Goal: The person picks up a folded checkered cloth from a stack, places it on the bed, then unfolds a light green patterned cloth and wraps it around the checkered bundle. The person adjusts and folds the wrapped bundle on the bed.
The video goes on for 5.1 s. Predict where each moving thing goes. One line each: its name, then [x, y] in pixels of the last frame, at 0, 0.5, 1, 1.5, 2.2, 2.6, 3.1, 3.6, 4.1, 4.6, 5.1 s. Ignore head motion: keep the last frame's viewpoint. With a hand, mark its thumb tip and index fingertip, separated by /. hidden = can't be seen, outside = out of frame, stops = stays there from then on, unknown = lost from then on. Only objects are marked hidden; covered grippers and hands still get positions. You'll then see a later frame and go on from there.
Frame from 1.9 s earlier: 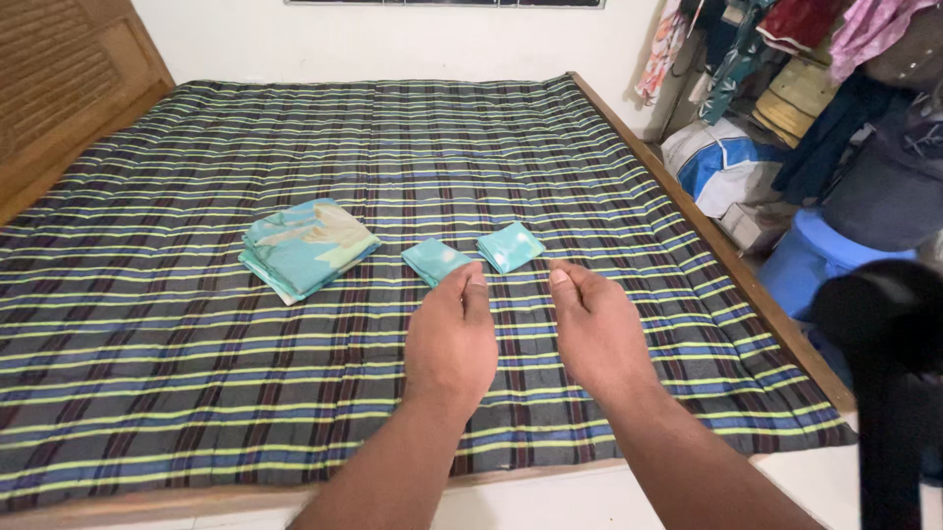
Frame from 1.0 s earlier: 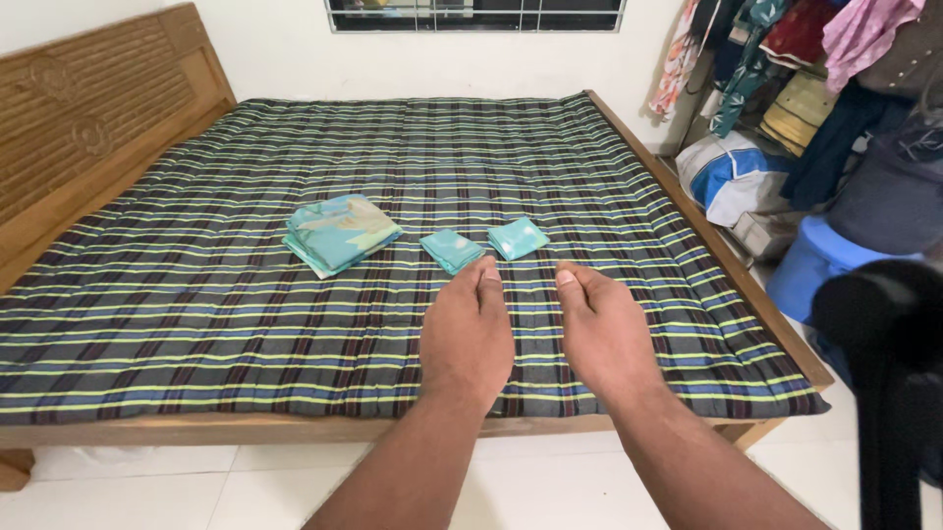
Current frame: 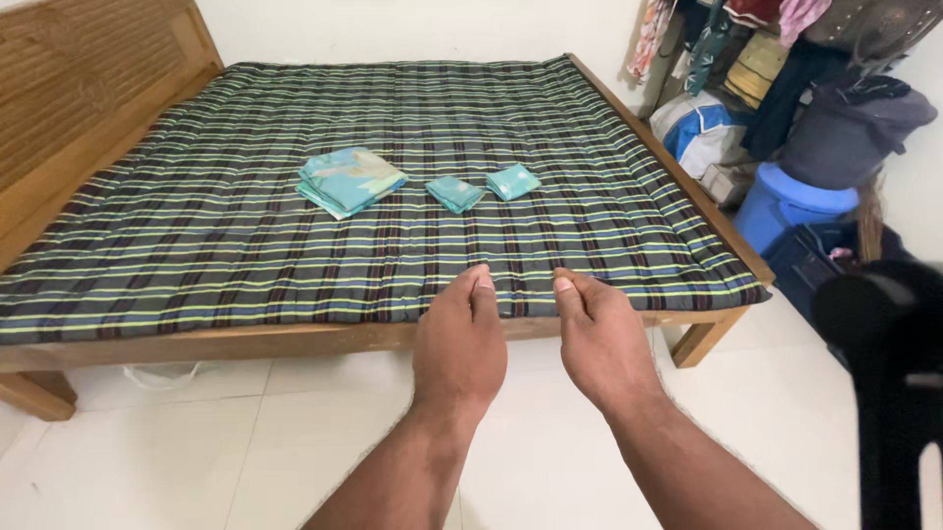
left hand: [481, 276]/[485, 266] [525, 354]/[521, 332] [591, 436]/[574, 395] [603, 464]/[583, 417] outside/[476, 462] outside unknown
right hand: [561, 279]/[560, 272] [619, 344]/[609, 329] [695, 412]/[669, 380] [705, 443]/[675, 402] [600, 460]/[584, 422] outside/[349, 508] outside unknown

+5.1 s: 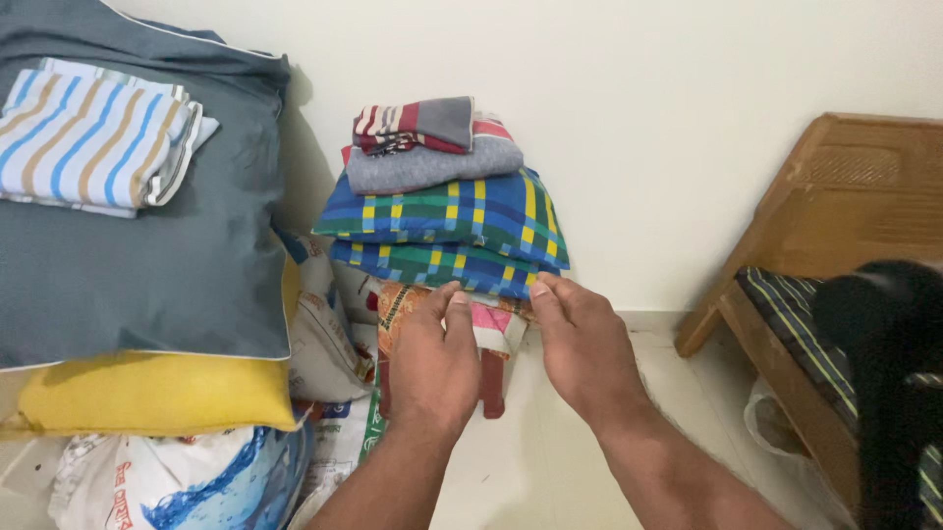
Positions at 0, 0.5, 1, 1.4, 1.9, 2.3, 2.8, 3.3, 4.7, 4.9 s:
left hand: [456, 297]/[453, 286] [409, 134]/[409, 141] [416, 70]/[413, 78] [429, 56]/[423, 66] [393, 44]/[384, 58] [389, 66]/[365, 82] [391, 71]/[367, 102] [382, 74]/[369, 116] [396, 76]/[380, 104] [398, 74]/[380, 102]
right hand: [537, 281]/[539, 275] [460, 132]/[465, 142] [457, 74]/[458, 88] [477, 53]/[474, 67] [475, 56]/[471, 70] [463, 71]/[467, 87] [453, 74]/[470, 89] [459, 93]/[490, 115] [481, 106]/[500, 128] [484, 118]/[498, 142]

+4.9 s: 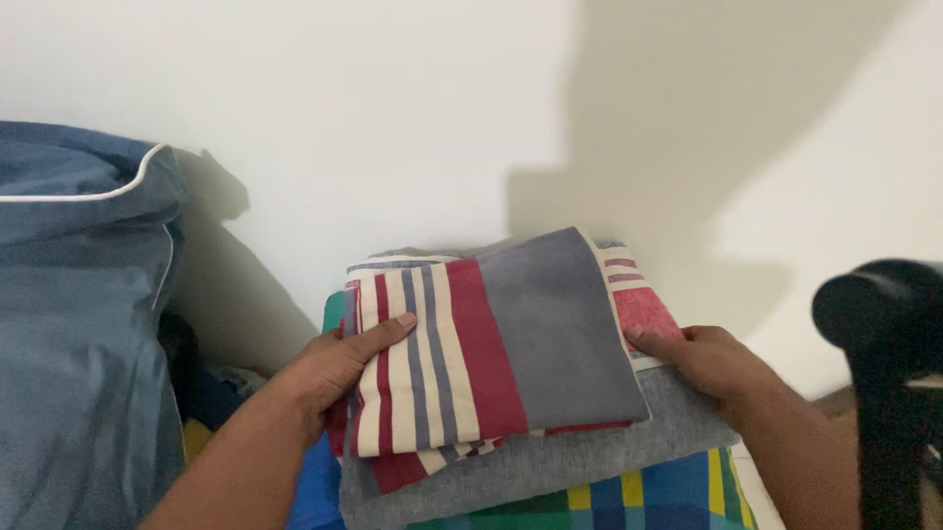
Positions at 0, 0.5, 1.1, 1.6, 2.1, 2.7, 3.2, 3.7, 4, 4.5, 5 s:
stack of folded grey and red striped linens: [513, 368] [513, 336] [323, 355] [80, 385] outside outside outside outside hidden hidden hidden
left hand: [409, 319]/[380, 346] [376, 285]/[365, 318] [99, 361]/[150, 390] outside outside outside outside outside outside outside/[435, 483] [508, 472]/[424, 434]
right hand: [636, 334]/[665, 363] [662, 277]/[679, 283] [500, 209]/[523, 207] [316, 177]/[346, 184] [229, 163]/[268, 167] outside/[97, 3] outside outside [29, 478]/outside [493, 507]/[468, 420] [664, 420]/[655, 346]

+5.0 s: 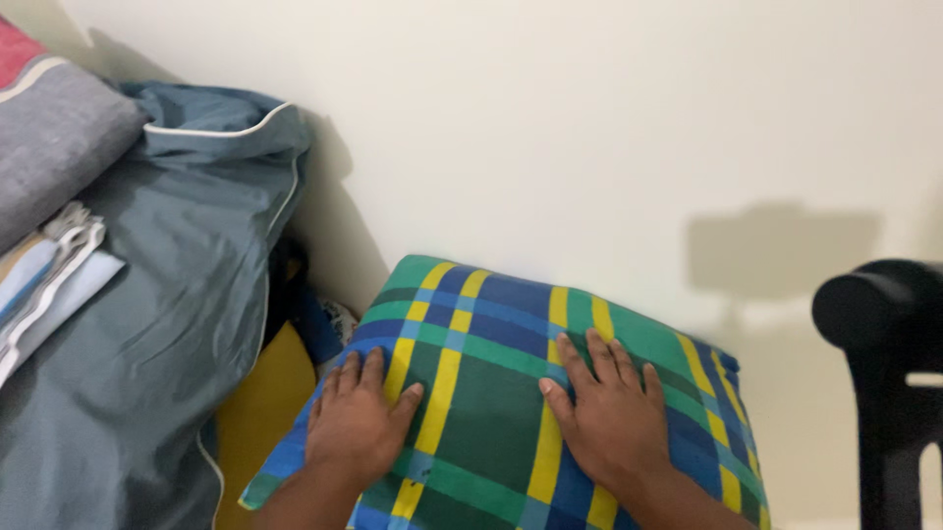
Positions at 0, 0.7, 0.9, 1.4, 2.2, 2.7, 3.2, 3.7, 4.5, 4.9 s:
blue, green and yellow checkered pillow: [516, 412] [529, 412] [533, 418] [572, 445] outside hidden hidden hidden hidden hidden
left hand: [416, 389]/[369, 348] [360, 393]/[310, 416] [391, 388]/[332, 411] [401, 344]/[331, 348] outside outside outside unknown
right hand: [547, 385]/[565, 331] [723, 444]/[759, 478] [750, 453]/[761, 501] [836, 443]/[894, 526] unknown

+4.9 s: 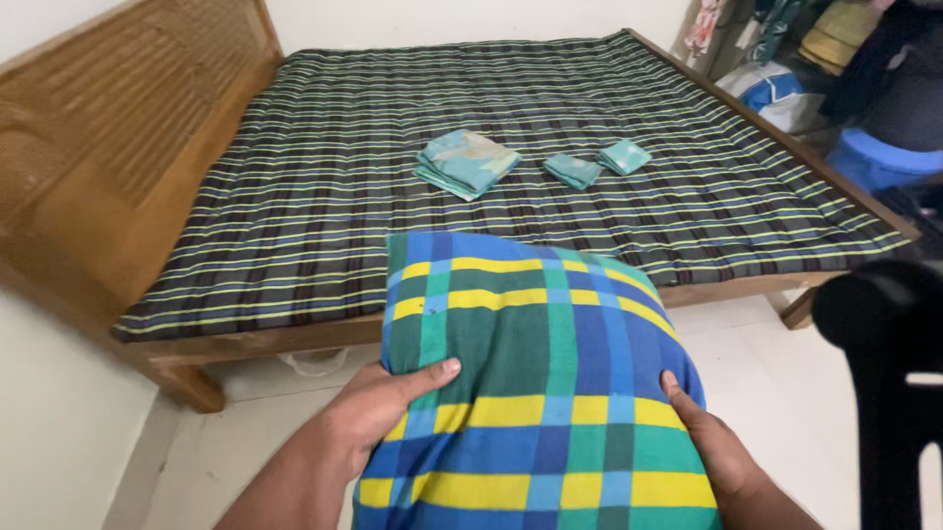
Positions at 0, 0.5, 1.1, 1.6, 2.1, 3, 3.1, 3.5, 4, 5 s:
blue, green and yellow checkered pillow: [533, 397] [564, 346] [585, 283] [629, 240] [725, 201] [766, 138] [765, 133] [765, 125] [768, 123] [753, 143]
left hand: [460, 362]/[455, 370] [485, 284]/[487, 300] [514, 216]/[511, 238] [574, 167]/[567, 181] [693, 123]/[681, 140] [738, 75]/[722, 90] [738, 72]/[717, 87] [742, 68]/[719, 81] [747, 67]/[725, 86] [727, 91]/[709, 113]
right hand: [663, 370]/[633, 411] [672, 302]/[650, 342] [664, 240]/[663, 274] [712, 197]/[707, 226] [831, 150]/[814, 180] [846, 74]/[841, 95] [844, 71]/[832, 93] [834, 67]/[827, 85] [830, 59]/[824, 78] [801, 85]/[798, 101]

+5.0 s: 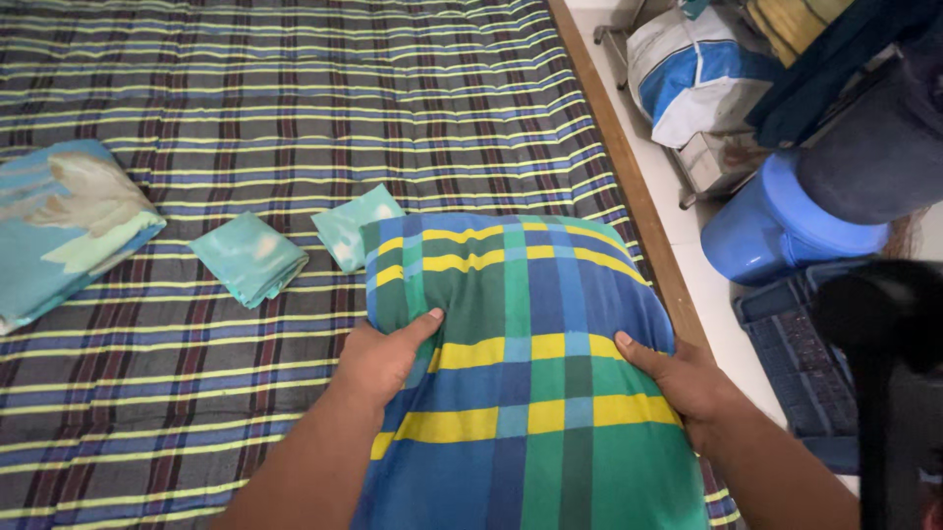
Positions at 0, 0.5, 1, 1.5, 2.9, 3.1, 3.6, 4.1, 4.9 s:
blue, green and yellow checkered pillow: [528, 380] [532, 376] [543, 334] stops
left hand: [437, 320]/[412, 340] [446, 314]/[422, 315] [504, 275]/[444, 242] [480, 279]/[444, 260] [327, 245]/[315, 231] [325, 243]/[310, 228] [328, 206]/[310, 200] [349, 208]/[334, 214] [372, 233]/[363, 248]
right hand: [618, 339]/[619, 341] [612, 320]/[619, 330] [621, 258]/[638, 243] [502, 271]/[513, 241] [346, 245]/[378, 233] [340, 237]/[372, 228] [341, 200]/[363, 204] [361, 205]/[379, 219] [379, 227]/[397, 245]

